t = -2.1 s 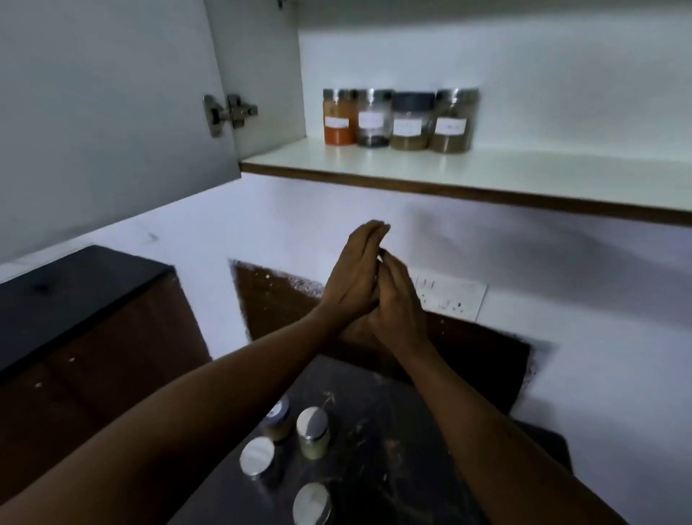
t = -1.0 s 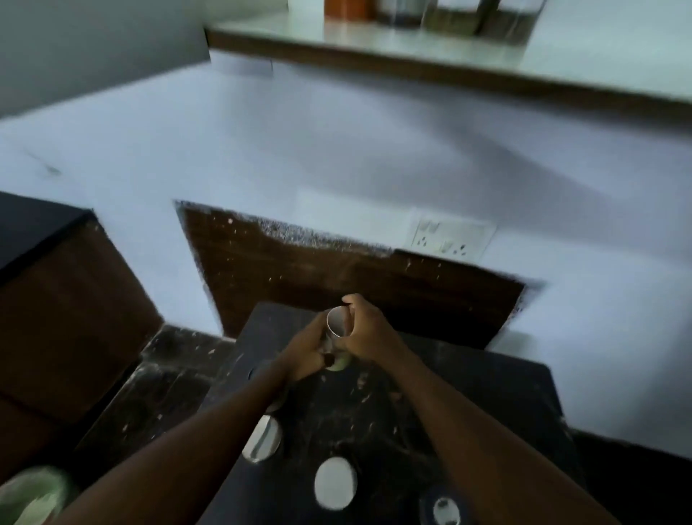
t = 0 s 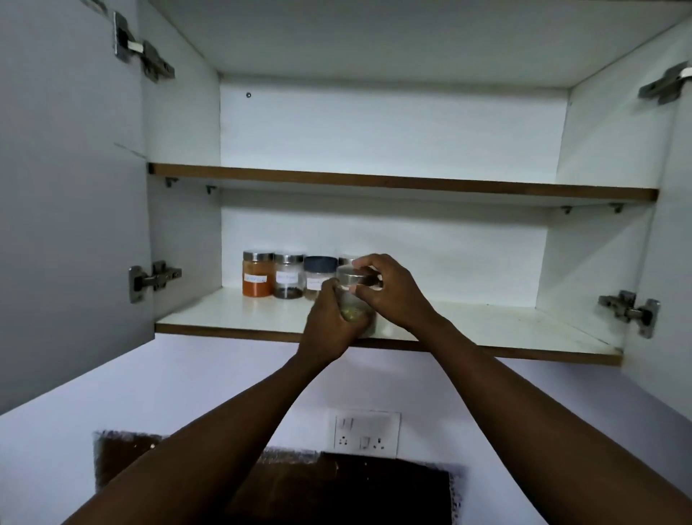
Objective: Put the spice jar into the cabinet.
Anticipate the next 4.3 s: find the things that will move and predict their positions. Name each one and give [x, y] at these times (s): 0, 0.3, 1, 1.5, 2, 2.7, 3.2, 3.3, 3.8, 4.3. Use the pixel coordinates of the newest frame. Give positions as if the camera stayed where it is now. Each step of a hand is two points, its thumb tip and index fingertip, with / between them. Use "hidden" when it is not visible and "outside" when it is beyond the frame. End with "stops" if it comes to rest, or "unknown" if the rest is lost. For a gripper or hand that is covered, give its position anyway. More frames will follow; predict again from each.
steel-lidded jar of green seeds: [356, 300] [381, 296] [385, 292] [389, 291] [387, 289] [384, 286] stops
left hand: [371, 314]/[349, 289] [392, 303]/[374, 282] [396, 315]/[374, 289] [389, 317]/[372, 298] [388, 317]/[371, 293] [383, 317]/[374, 297] stops
right hand: [357, 291]/[357, 266] [367, 279]/[379, 273] [379, 269]/[383, 258] [395, 270]/[391, 264] [391, 266]/[389, 261] [401, 274]/[389, 267] stops

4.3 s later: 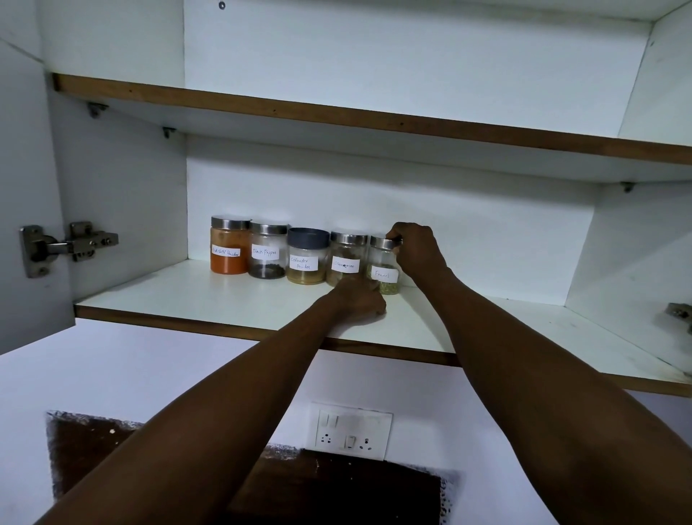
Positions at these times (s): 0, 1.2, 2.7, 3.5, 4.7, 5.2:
black-lidded jar of tan powder: hidden hidden outside [204, 394] [421, 284] [424, 279]
left hand: [378, 307]/[372, 289] [377, 307]/[375, 311] outside [178, 373]/[183, 342] [419, 321]/[407, 286] [426, 318]/[416, 293]
right hand: [405, 253]/[393, 244] [391, 319]/[383, 282] outside [166, 402]/[215, 342] [440, 256]/[423, 251] [440, 268]/[432, 256]

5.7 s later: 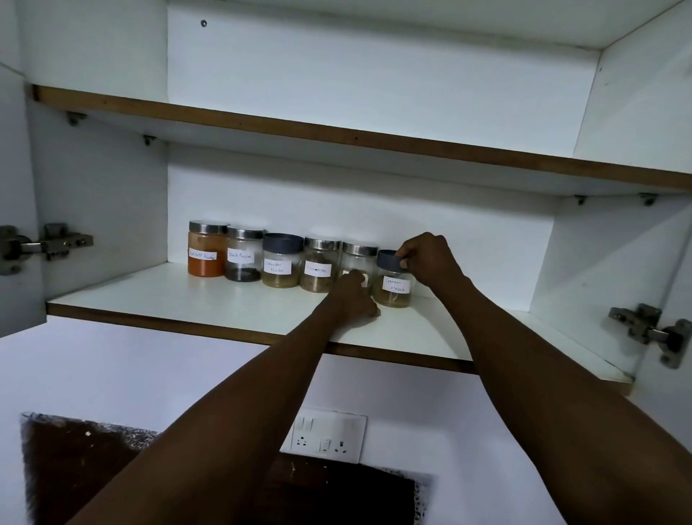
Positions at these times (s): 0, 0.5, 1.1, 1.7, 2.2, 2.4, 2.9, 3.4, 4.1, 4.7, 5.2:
steel-lidded jar with a little dark spice: outside outside outside outside outside outside [173, 409] [340, 281] [411, 303] [426, 296] [442, 291]
left hand: [378, 314]/[366, 286] [379, 315]/[366, 290] [327, 343]/[328, 348] outside outside outside [138, 461]/[173, 393] [346, 330]/[327, 281] [431, 341]/[410, 285] [414, 332]/[395, 297] [415, 325]/[395, 293]
right hand: [408, 268]/[401, 259] [405, 266]/[398, 257] [328, 348]/[305, 320] outside outside outside [122, 400]/[183, 343] [339, 264]/[353, 237] [397, 275]/[416, 270] [436, 275]/[430, 267] [444, 270]/[446, 265]

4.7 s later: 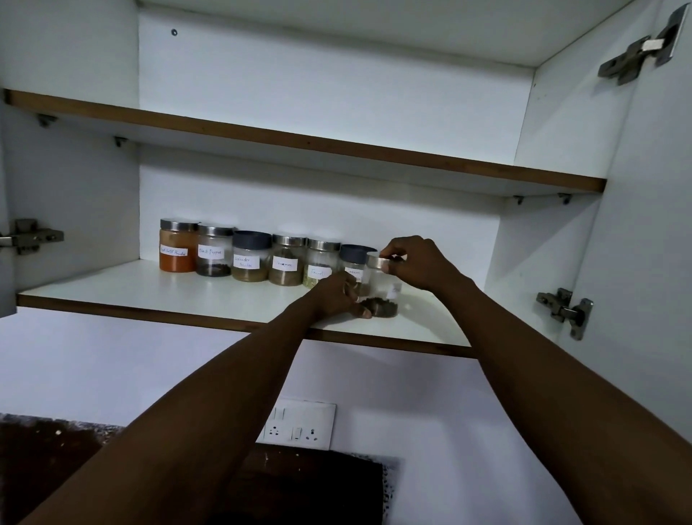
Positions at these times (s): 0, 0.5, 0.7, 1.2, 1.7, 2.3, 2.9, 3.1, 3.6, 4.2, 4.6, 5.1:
steel-lidded jar with a little dark spice: [381, 286] [398, 282] [395, 279] [390, 275] hidden hidden hidden hidden [391, 271] stops
steel-lidded jar of brown spice: outside outside outside outside outside outside outside outside [260, 375] [360, 292] [412, 293] [427, 285]
left hand: [369, 318]/[355, 288] [371, 312]/[355, 284] [370, 312]/[352, 278] [370, 311]/[357, 283] [361, 304]/[362, 291] outside outside outside [230, 368]/[252, 352] [361, 315]/[363, 289] [399, 321]/[397, 296] [418, 317]/[407, 292]
right hand: [387, 266]/[383, 259] [398, 262]/[401, 259] [398, 259]/[398, 258] [396, 257]/[398, 251] [379, 275]/[379, 255] outside outside outside [231, 374]/[276, 330] [354, 283]/[362, 253] [445, 287]/[426, 259] [443, 304]/[438, 306]

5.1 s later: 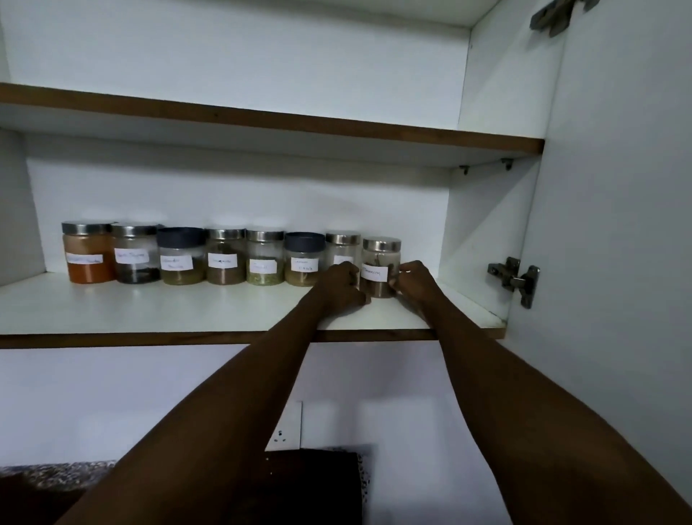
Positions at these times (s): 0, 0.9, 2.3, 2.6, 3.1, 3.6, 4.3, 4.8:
black-lidded jar of dark spice: outside outside outside outside outside outside [338, 317] [404, 279]
left hand: [371, 303]/[359, 277] [368, 297]/[347, 270] [343, 413]/[347, 372] outside outside outside [358, 385]/[322, 323] [407, 314]/[384, 283]
right hand: [396, 286]/[392, 288] [389, 277]/[393, 279] [348, 398]/[370, 355] outside outside outside [316, 312]/[349, 283] [428, 279]/[401, 259]

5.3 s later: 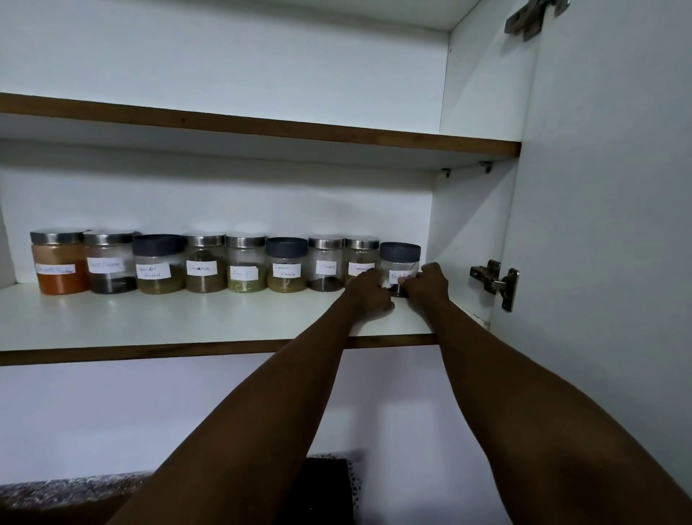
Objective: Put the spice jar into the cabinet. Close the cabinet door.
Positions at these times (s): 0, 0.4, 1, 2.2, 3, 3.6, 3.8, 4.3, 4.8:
wood-grain cabinet door with white inside: [605, 227] [605, 227] [605, 227] [605, 227] [605, 227] [605, 227] [605, 227] [605, 227] [489, 106]
left hand: [389, 302]/[382, 281] [391, 304]/[391, 285] [357, 289]/[351, 270] unknown
right hand: [403, 278]/[421, 274] [398, 279]/[410, 274] [372, 294]/[385, 273] unknown

